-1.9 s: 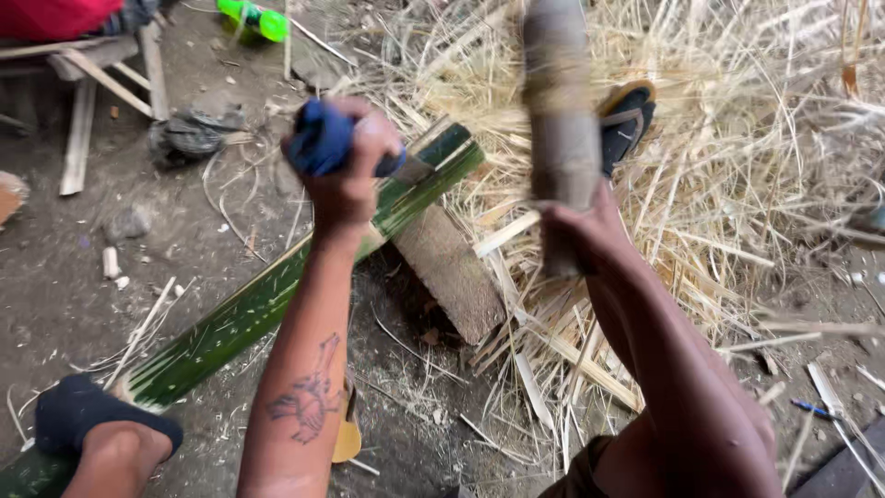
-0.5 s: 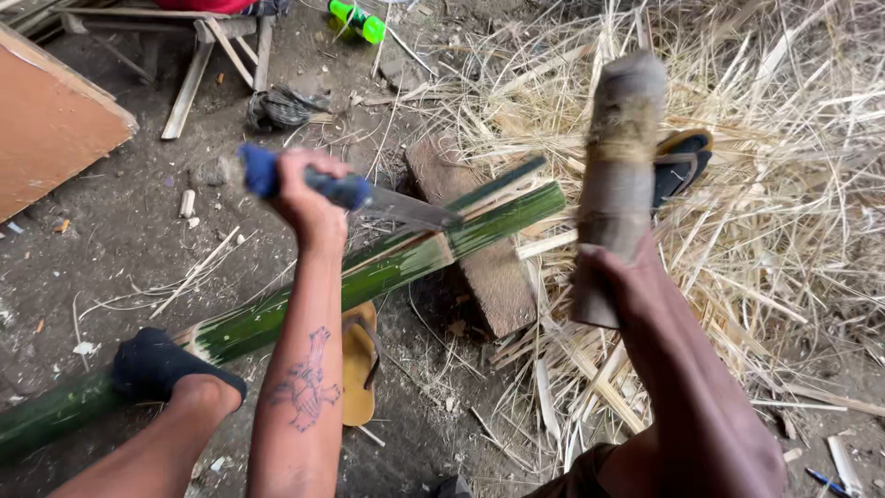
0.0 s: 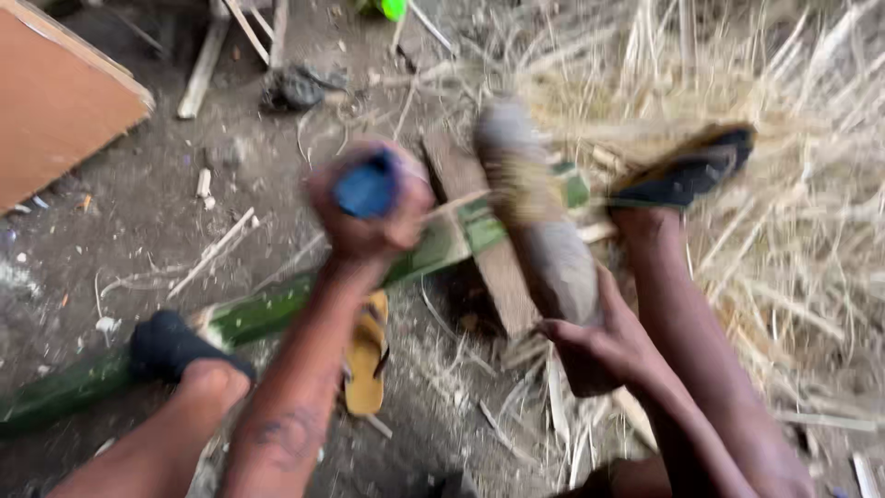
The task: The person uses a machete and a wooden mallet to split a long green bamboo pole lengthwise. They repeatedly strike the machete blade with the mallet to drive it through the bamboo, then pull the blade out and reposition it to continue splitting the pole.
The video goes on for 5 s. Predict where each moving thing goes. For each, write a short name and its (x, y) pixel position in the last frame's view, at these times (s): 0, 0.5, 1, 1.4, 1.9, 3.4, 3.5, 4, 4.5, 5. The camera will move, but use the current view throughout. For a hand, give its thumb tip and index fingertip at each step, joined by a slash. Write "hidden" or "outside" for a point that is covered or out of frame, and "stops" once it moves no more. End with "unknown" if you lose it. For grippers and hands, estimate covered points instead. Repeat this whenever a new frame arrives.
machete with blue cloth-wrapped handle: (380, 201) (653, 283) (637, 286) (603, 235) (493, 133) (633, 286) (630, 278) (631, 275) (593, 257) (518, 277)
wooden club mallet: (542, 242) (623, 202) (610, 209) (759, 192) (689, 177) (608, 204) (603, 202) (610, 198) (567, 202) (516, 204)
left hand: (409, 171)/(404, 163) (743, 370)/(739, 353) (709, 371)/(709, 350) (657, 267)/(646, 252) (493, 72)/(495, 80) (718, 360)/(716, 343) (703, 352)/(709, 335) (691, 347)/(693, 332) (693, 296)/(666, 274) (560, 271)/(550, 247)
right hand: (538, 331)/(585, 259) (622, 292)/(646, 239) (634, 285)/(644, 228) (681, 253)/(715, 231) (642, 248)/(676, 215) (624, 262)/(645, 234) (624, 262)/(645, 235) (607, 261)/(625, 239) (665, 256)/(619, 262) (528, 302)/(571, 247)

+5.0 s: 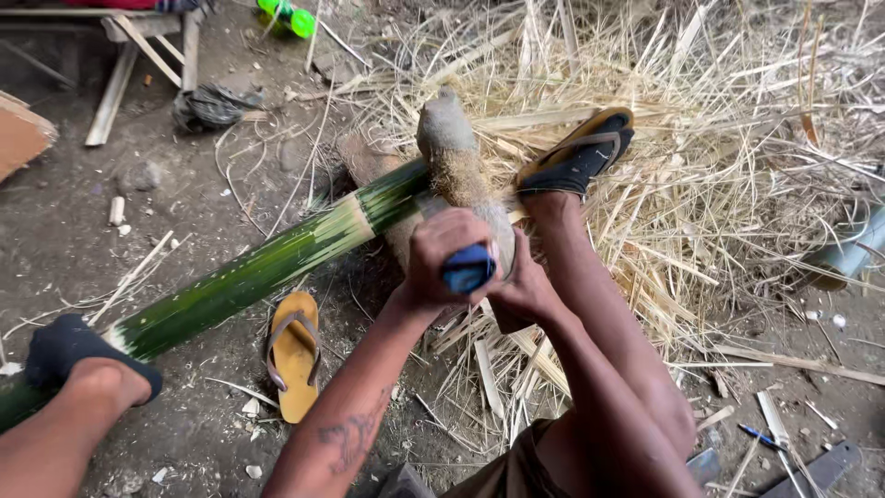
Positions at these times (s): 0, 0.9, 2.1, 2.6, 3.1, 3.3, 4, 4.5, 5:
machete with blue cloth-wrapped handle: (454, 246) (311, 119) (561, 245) (512, 210) (403, 138) (385, 164) (340, 108) (552, 240) (551, 232)
wooden club mallet: (463, 187) (501, 196) (555, 172) (614, 173) (576, 158) (653, 128) (566, 186) (543, 178) (541, 169)
left hand: (490, 235)/(482, 215) (257, 39)/(268, 61) (628, 330)/(623, 295) (564, 242)/(551, 219) (432, 126)/(433, 128) (365, 141)/(373, 138) (372, 81)/(369, 88) (622, 298)/(623, 289) (615, 300)/(616, 282)
right hand: (483, 280)/(520, 223) (503, 259)/(513, 231) (577, 241)/(573, 194) (598, 225)/(612, 204) (565, 234)/(602, 190) (539, 230)/(572, 190) (545, 238)/(578, 216) (571, 245)/(575, 209) (580, 232)/(579, 200)

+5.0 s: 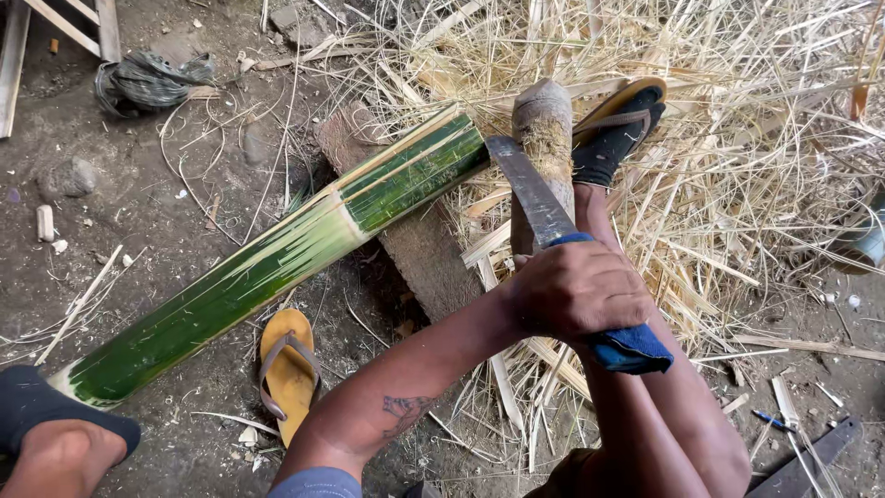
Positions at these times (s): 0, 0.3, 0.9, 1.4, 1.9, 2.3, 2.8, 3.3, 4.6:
machete with blue cloth-wrapped handle: (567, 246) (567, 243) (560, 233) (516, 151) (317, 89) (339, 97) (330, 147) (573, 266) (325, 170)
wooden club mallet: (545, 159) (544, 158) (550, 156) (450, 113) (593, 137) (452, 206) (608, 173) (554, 169) (620, 115)
long green bamboo pole with split end: (235, 288) (235, 288) (235, 288) (235, 288) (302, 277) (211, 288) stops
left hand: (637, 326)/(640, 306) (635, 328)/(640, 307) (623, 312)/(619, 288) (558, 145)/(539, 128) outside (294, 11)/(299, 34) (341, 119)/(348, 125) (654, 357)/(649, 331) (314, 120)/(325, 124)
right hand: (585, 230)/(584, 194) (585, 226)/(584, 192) (564, 250)/(580, 201) (509, 249)/(539, 182) (578, 207)/(587, 175) (465, 260)/(475, 233) (582, 237)/(601, 213) (551, 268)/(578, 206) (516, 239)/(546, 196)

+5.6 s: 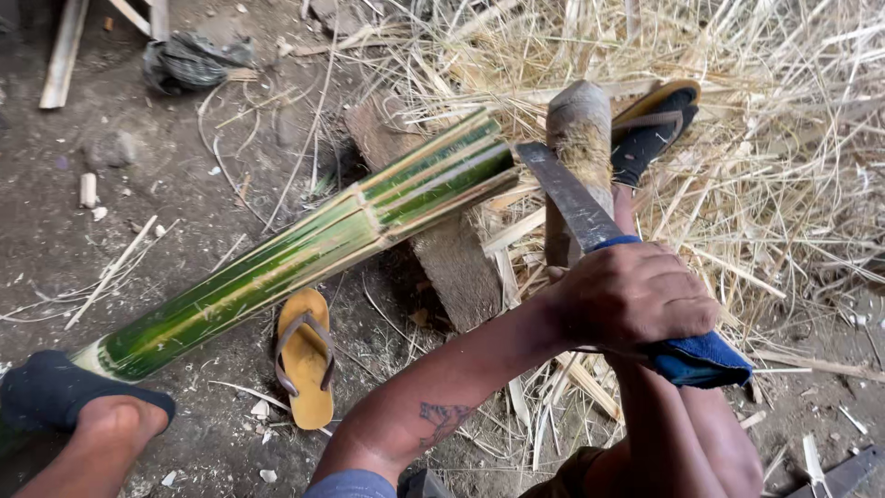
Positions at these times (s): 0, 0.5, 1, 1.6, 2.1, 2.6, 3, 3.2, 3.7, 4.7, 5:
machete with blue cloth-wrapped handle: (611, 249) (611, 242) (591, 208) (369, 205) (342, 265) (220, 296) (510, 463) (642, 466) (825, 339) (569, 432) (569, 432)
wooden club mallet: (579, 159) (579, 156) (697, 136) (630, 148) (461, 217) (478, 265) outside outside (786, 452) (769, 435) (769, 435)
left hand: (713, 338)/(705, 310) (712, 317)/(716, 293) (694, 259)/(684, 228) (393, 201)/(401, 187) (375, 252)/(371, 244) (278, 246)/(283, 233) outside outside (878, 479)/outside (572, 190)/(586, 152) (373, 148)/(432, 147)
right hand: (568, 266)/(601, 224) (581, 272)/(618, 229) (610, 227)/(651, 195) (493, 250)/(539, 198) (452, 291)/(480, 239) (492, 337)/(532, 251) (866, 493)/(839, 399) outside (695, 427)/(719, 432) (625, 167)/(634, 135) (388, 152)/(397, 151)

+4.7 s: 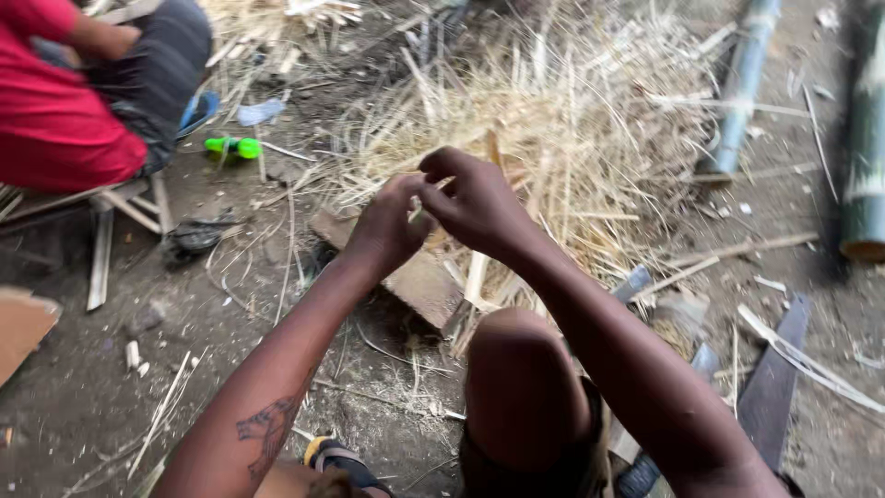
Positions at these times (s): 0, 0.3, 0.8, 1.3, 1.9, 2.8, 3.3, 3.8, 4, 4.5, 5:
left hand: (429, 217)/(425, 191) (286, 243)/(330, 230) (300, 251)/(348, 237) (367, 233)/(381, 225) (389, 233)/(400, 228) (392, 240)/(406, 239) (393, 239)/(410, 235) (454, 234)/(470, 235) (504, 231)/(521, 240) (502, 230)/(518, 232) (512, 231)/(535, 225)
right hand: (425, 189)/(430, 170) (277, 235)/(296, 237) (361, 215)/(348, 226) (343, 249)/(345, 219) (373, 266)/(367, 248) (385, 269)/(375, 249) (389, 265)/(394, 251) (454, 257)/(456, 242) (499, 254)/(501, 242) (495, 240)/(497, 233) (521, 237)/(528, 238)

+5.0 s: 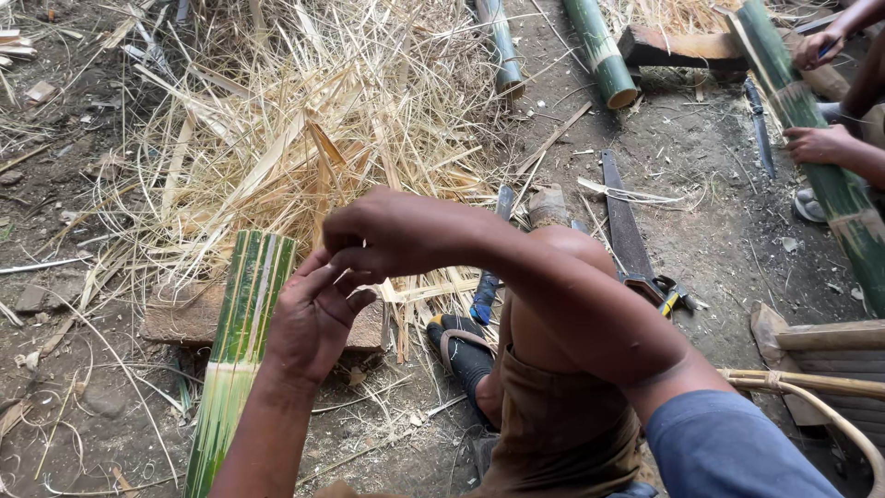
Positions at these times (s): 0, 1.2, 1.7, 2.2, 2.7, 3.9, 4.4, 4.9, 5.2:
left hand: (329, 259)/(349, 239) (700, 145)/(704, 141) (667, 138)/(669, 138) (498, 131)/(507, 122) (255, 240)/(267, 228) (274, 307)/(236, 262) (280, 257)/(292, 242) (433, 260)/(439, 259) (447, 293)/(448, 286)
right hand: (336, 264)/(345, 260) (725, 177)/(715, 156) (687, 150)/(677, 139) (514, 142)/(508, 125) (258, 265)/(257, 245) (289, 314)/(248, 276) (285, 300)/(257, 264) (407, 251)/(394, 222) (431, 249)/(419, 225)

